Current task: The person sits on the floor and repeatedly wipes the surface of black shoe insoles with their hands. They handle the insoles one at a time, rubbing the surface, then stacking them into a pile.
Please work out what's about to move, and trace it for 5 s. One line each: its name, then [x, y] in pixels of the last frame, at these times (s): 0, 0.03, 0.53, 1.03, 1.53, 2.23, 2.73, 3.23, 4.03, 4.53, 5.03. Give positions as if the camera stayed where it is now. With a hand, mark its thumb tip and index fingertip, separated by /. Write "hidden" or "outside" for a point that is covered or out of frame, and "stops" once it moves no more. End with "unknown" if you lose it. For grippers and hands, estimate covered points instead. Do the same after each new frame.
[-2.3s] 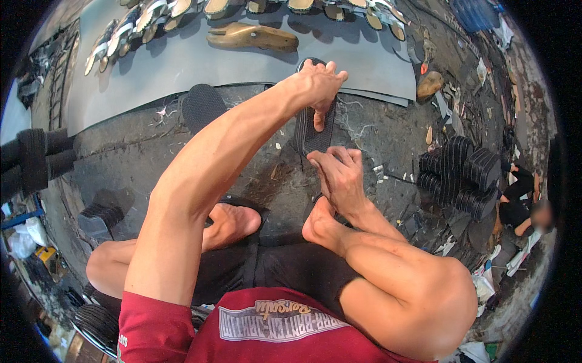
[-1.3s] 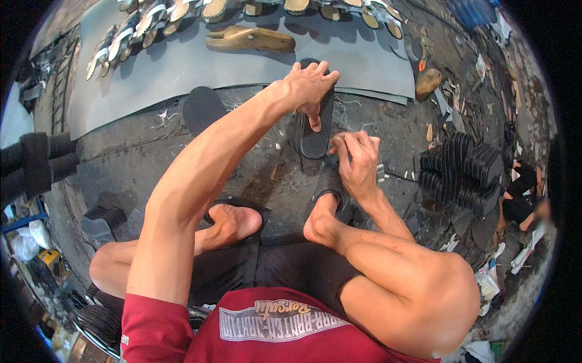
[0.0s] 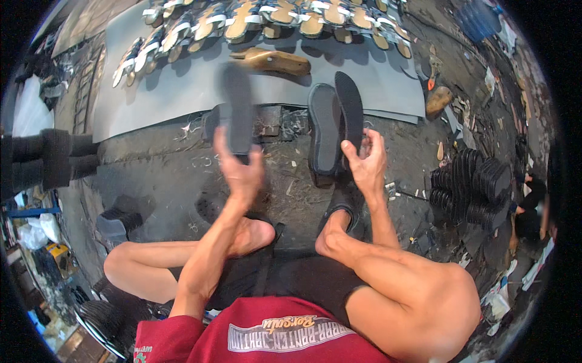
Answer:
black textured sole template: [350, 111] [349, 110] [327, 118] [325, 120] [325, 125] [326, 126] [320, 111] [321, 113] [327, 112] [323, 134] [325, 127]
thin white marking pen: hidden hidden [336, 137] [337, 135] hidden hidden [384, 109] [321, 86] [364, 96] hidden hidden
gray insole with black rim: [236, 109] [214, 106] [165, 147] stops
left hand: [259, 148]/[225, 126] [238, 141]/[203, 126] [310, 107]/[301, 81] [321, 105]/[315, 79] [324, 103]/[316, 78] [318, 112]/[327, 101] [320, 143]/[325, 120] [331, 146]/[331, 120] [322, 149]/[334, 119] [320, 142]/[334, 108] [321, 119]/[335, 109]
right hand: [341, 140]/[362, 129] [340, 140]/[361, 129] [314, 148]/[343, 127] [312, 149]/[341, 128] [321, 176]/[339, 147] [317, 173]/[336, 147] [385, 101]/[375, 112] [311, 94]/[312, 101] [348, 98]/[346, 96] [338, 169]/[336, 161] [318, 141]/[317, 127]

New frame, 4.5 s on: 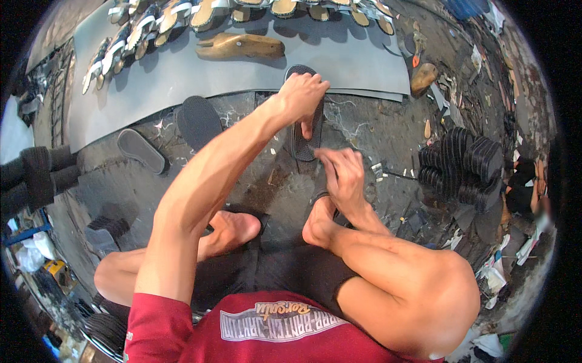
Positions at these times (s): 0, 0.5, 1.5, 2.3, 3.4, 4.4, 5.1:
black textured sole template: [306, 123] [308, 115] [309, 123] [309, 118] [311, 99] [307, 105] [307, 115]
thin white marking pen: hidden hidden hidden hidden [341, 112] [320, 118] hidden
gray insole with black rim: hidden hidden hidden hidden [126, 152] [136, 163] [136, 163]
left hand: [303, 131]/[317, 94] [304, 107]/[318, 95] [304, 127]/[324, 90] [304, 146]/[318, 93] [155, 154]/[127, 167] [304, 94]/[296, 68] [304, 92]/[296, 67]
right hand: [323, 159]/[321, 151] [301, 130]/[299, 116] [312, 166]/[312, 163] [335, 131]/[332, 131] [313, 124]/[332, 113] [295, 133]/[323, 111] [304, 168]/[317, 140]

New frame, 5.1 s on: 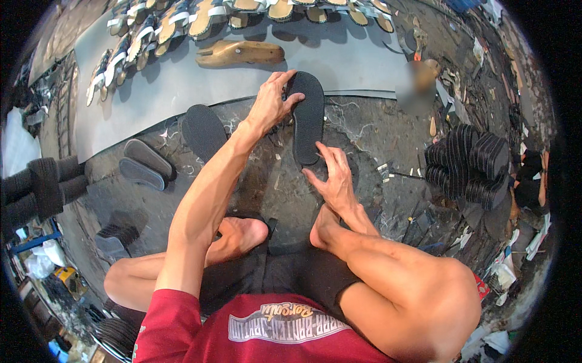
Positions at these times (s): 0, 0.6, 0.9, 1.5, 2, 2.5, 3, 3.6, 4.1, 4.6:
black textured sole template: [308, 118] [309, 118] [315, 114] [302, 104] [300, 100] [303, 97] [304, 97] [311, 114] stops
thin white marking pen: hidden hidden hidden [305, 89] [295, 74] [309, 66] [311, 64] hidden hidden hidden
left hand: [304, 96]/[294, 71] [303, 96]/[296, 72] [308, 132]/[316, 103] [321, 135]/[314, 116] [322, 134]/[314, 111] [315, 132]/[310, 112] [312, 132]/[308, 110] [306, 146]/[312, 105] [310, 117]/[322, 91] [306, 119]/[322, 90]
right hand: [308, 171]/[319, 143] [307, 167]/[314, 149] [313, 166]/[319, 150] [308, 75]/[308, 86] [288, 77]/[292, 83] [300, 68]/[298, 71] [303, 62]/[302, 66] [329, 144]/[327, 140] [298, 140]/[296, 126] [301, 131]/[298, 118]

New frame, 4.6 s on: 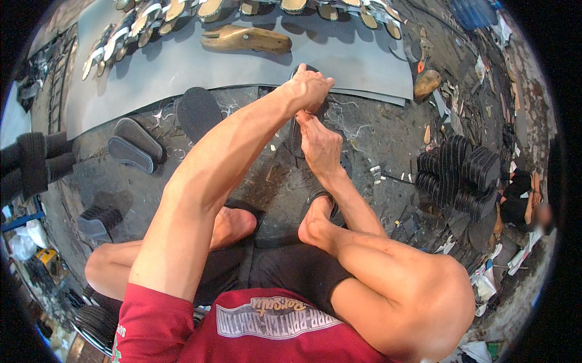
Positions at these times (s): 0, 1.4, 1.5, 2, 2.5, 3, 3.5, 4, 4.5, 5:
black textured sole template: [309, 113] [308, 121] [308, 120] [311, 103] [334, 97] [309, 107] [307, 107] [306, 106] [306, 112] [307, 114]
thin white marking pen: hidden hidden hidden hidden hidden [320, 122] [315, 122] [323, 117] [333, 117] [343, 117]
gray insole with black rim: hidden hidden hidden [295, 106] [142, 124] [126, 157] stops
left hand: [304, 113]/[323, 87] [303, 130]/[324, 86] [303, 129]/[324, 86] [322, 150]/[291, 114] [184, 140]/[146, 142] [291, 102]/[287, 77] [304, 91]/[300, 66] [307, 89]/[302, 67] [306, 88]/[300, 65] [302, 100]/[311, 81]
right hand: [299, 124]/[299, 111] [325, 143]/[325, 144] [331, 129]/[330, 131] [296, 132]/[326, 114] [328, 124]/[337, 116] [296, 133]/[326, 114] [292, 132]/[321, 112] [292, 131]/[322, 111] [301, 160]/[315, 134] [299, 159]/[313, 137]

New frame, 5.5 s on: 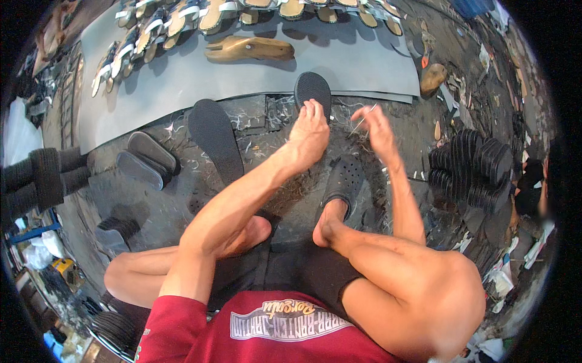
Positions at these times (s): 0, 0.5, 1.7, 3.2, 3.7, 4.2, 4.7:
black textured sole template: [313, 102] [312, 105] [320, 117] [318, 124] [317, 121] [320, 103] [353, 100]
thin white marking pen: [364, 119] [312, 78] hidden hidden hidden [339, 118] [336, 119]
gray insole with black rim: hidden hidden hidden hidden hidden [304, 110] [144, 144]
left hand: [317, 134]/[320, 110] [324, 136]/[321, 111] [312, 146]/[324, 108] [312, 131]/[333, 101] [311, 131]/[330, 99] [328, 152]/[304, 121] [185, 156]/[150, 163]
right hand: [365, 112]/[358, 118] [303, 83]/[305, 91] [330, 176]/[326, 170] [330, 148]/[330, 149] [341, 130]/[338, 132] [310, 130]/[337, 116] [347, 123]/[351, 116]

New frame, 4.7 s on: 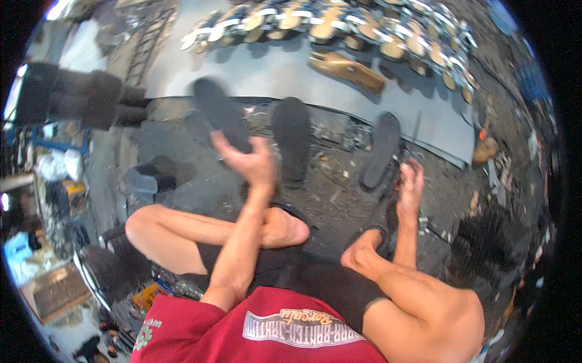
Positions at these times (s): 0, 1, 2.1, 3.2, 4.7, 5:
black textured sole template: [414, 145] [379, 146] [378, 150] [377, 137] [377, 152] [377, 149]
thin white marking pen: [394, 158] [389, 158] hidden [425, 151] hidden hidden
gray insole with black rim: [221, 114] [204, 139] stops
left hand: [254, 141]/[218, 135] [378, 132]/[379, 112] [380, 126]/[380, 110] [369, 162]/[380, 139] [366, 174]/[379, 139] [361, 167]/[385, 133]
right hand: [403, 164]/[407, 159] [362, 164]/[391, 155] [363, 189]/[381, 169] [428, 144]/[416, 151] [389, 135]/[397, 123] [389, 132]/[395, 131]

